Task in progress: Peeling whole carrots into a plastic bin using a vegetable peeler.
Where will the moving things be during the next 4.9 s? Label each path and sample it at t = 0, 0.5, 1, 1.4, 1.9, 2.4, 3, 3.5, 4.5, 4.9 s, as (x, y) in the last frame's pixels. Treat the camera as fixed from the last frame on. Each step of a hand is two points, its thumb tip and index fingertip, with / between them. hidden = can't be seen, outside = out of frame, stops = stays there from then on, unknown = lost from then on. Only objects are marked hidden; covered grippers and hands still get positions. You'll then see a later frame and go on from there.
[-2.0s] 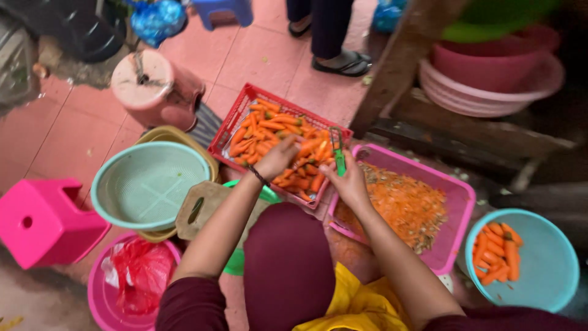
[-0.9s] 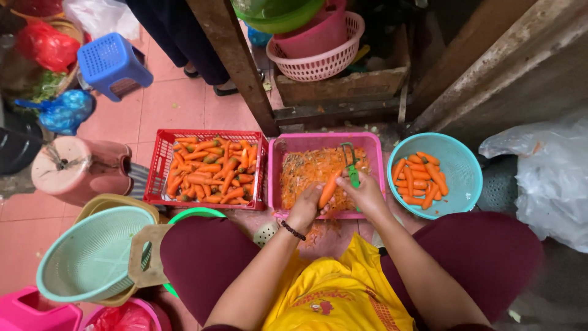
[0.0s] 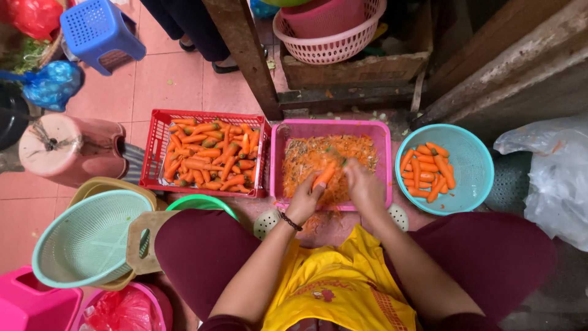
green-handled vegetable peeler: (338, 157) (341, 159) (342, 156) (345, 151) (333, 164) (333, 167) (332, 170) (342, 156) stops
right hand: (343, 172)/(345, 167) (346, 170)/(347, 165) (348, 170)/(349, 164) (347, 166)/(350, 162) (339, 176)/(341, 172) (342, 176)/(341, 172) (336, 183)/(337, 177) (351, 170)/(351, 167) (347, 168)/(349, 164) (342, 171)/(347, 168)

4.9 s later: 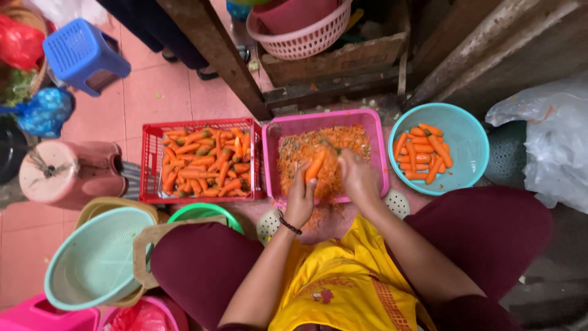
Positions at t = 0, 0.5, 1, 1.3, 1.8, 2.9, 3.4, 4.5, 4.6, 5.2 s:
green-handled vegetable peeler: (332, 147) (314, 167) (334, 145) (330, 145) (320, 159) (311, 164) (331, 149) stops
right hand: (333, 165)/(338, 161) (325, 174)/(327, 170) (338, 161)/(340, 157) (335, 161)/(338, 160) (325, 170)/(329, 171) (323, 169)/(326, 165) (337, 162)/(340, 157) stops

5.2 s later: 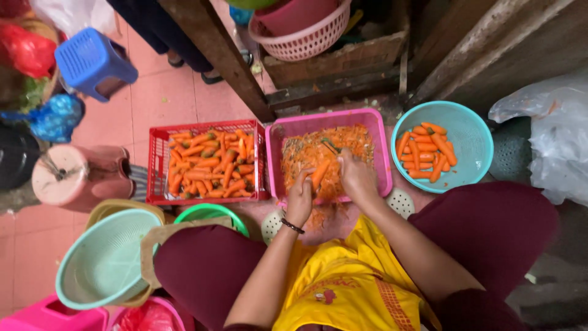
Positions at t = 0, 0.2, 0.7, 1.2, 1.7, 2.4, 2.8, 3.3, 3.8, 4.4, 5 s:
green-handled vegetable peeler: (332, 147) (313, 166) (331, 149) (310, 172) (327, 152) (328, 147) (320, 161) (330, 153) (323, 161) (314, 167) (336, 143)
orange carrot: (319, 173) (312, 174) (315, 173) (310, 175) (312, 178) (314, 173) (311, 172) (316, 167) (320, 186) (312, 161) (325, 166)
left hand: (309, 179)/(315, 169) (304, 178)/(311, 169) (304, 179)/(311, 170) (301, 175)/(310, 170) (301, 177)/(309, 172) (302, 172)/(310, 170) (307, 172)/(311, 162) (307, 173)/(313, 167) (313, 172)/(306, 169) (309, 172)/(314, 168) (312, 176)/(323, 183)
right hand: (337, 165)/(341, 158) (326, 176)/(330, 169) (335, 167)/(339, 165) (324, 185)/(327, 178) (331, 168)/(336, 164) (332, 166)/(335, 160) (326, 172)/(330, 168) (333, 166)/(339, 170) (323, 183)/(323, 160) (325, 175)/(328, 168) (339, 158)/(343, 156)

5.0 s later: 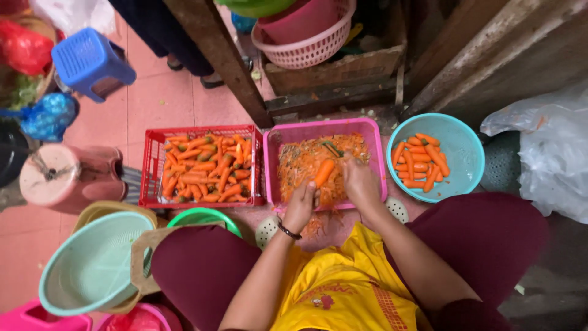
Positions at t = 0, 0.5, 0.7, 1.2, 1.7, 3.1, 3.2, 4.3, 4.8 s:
green-handled vegetable peeler: (334, 150) (320, 162) (326, 149) (327, 151) (309, 171) (323, 155) (324, 162) (319, 157) (338, 153)
orange carrot: (323, 173) (308, 170) (312, 166) (315, 171) (307, 165) (314, 174) (311, 173) (309, 170) (320, 166)
left hand: (311, 182)/(322, 190) (300, 177)/(313, 181) (301, 179)/(312, 184) (312, 184)/(318, 176) (304, 180)/(313, 177) (301, 178)/(309, 170) (299, 176)/(310, 179) (298, 171)/(303, 183) (320, 177)/(316, 172)
right hand: (337, 165)/(341, 163) (327, 175)/(330, 176) (332, 166)/(335, 166) (329, 165)/(332, 173) (324, 179)/(324, 176) (331, 171)/(332, 162) (328, 177)/(330, 169) (327, 171)/(329, 168) (325, 163)/(330, 161)

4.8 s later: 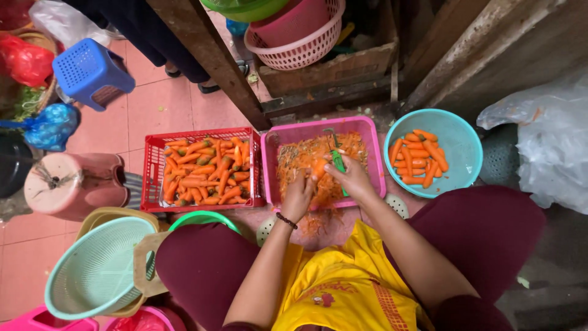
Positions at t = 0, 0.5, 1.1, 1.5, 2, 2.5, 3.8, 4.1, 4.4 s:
green-handled vegetable peeler: (335, 154) (310, 170) (326, 155) (314, 162) (322, 153) (330, 149) (334, 155) (308, 172) (321, 157)
orange carrot: (318, 168) (309, 165) (311, 164) (307, 162) (312, 166) (312, 164) (320, 176) (306, 167) (312, 170)
left hand: (318, 179)/(315, 173) (310, 176)/(309, 164) (309, 176)/(306, 165) (307, 176)/(309, 166) (309, 177)/(305, 163) (307, 177)/(307, 164) (317, 186)/(322, 183) (309, 184)/(308, 174) (310, 181)/(310, 172)
right hand: (322, 164)/(328, 162) (321, 180)/(322, 174) (332, 171)/(334, 163) (327, 175)/(327, 167) (334, 167)/(335, 162) (336, 166)/(337, 160) (325, 161)/(331, 170) (323, 182)/(321, 175) (333, 171)/(333, 165)

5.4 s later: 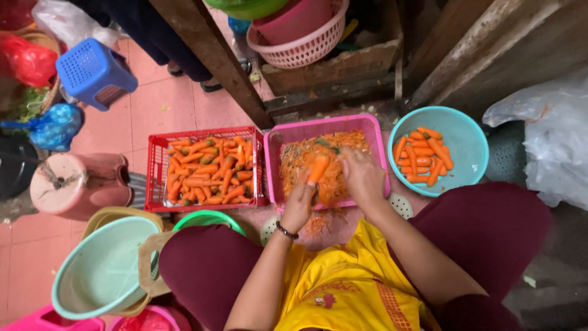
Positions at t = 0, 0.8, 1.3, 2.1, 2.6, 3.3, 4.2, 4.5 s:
green-handled vegetable peeler: (329, 146) (332, 149) (335, 154) (311, 172) (326, 152) (332, 153) (319, 173) (334, 158)
orange carrot: (318, 169) (315, 171) (317, 177) (311, 172) (315, 173) (316, 171) (313, 182) (313, 179)
left hand: (313, 182)/(317, 175) (306, 180)/(315, 179) (308, 179)/(313, 191) (313, 186)/(310, 172) (308, 181)/(315, 174) (310, 181)/(310, 169) (306, 180)/(317, 195) (303, 180)/(320, 189)
right hand: (342, 163)/(342, 156) (341, 167)/(342, 162) (328, 161)/(337, 166) (326, 187)/(325, 179) (337, 168)/(338, 164) (338, 167)/(342, 163) (310, 179)/(324, 158) (335, 171)/(342, 168)

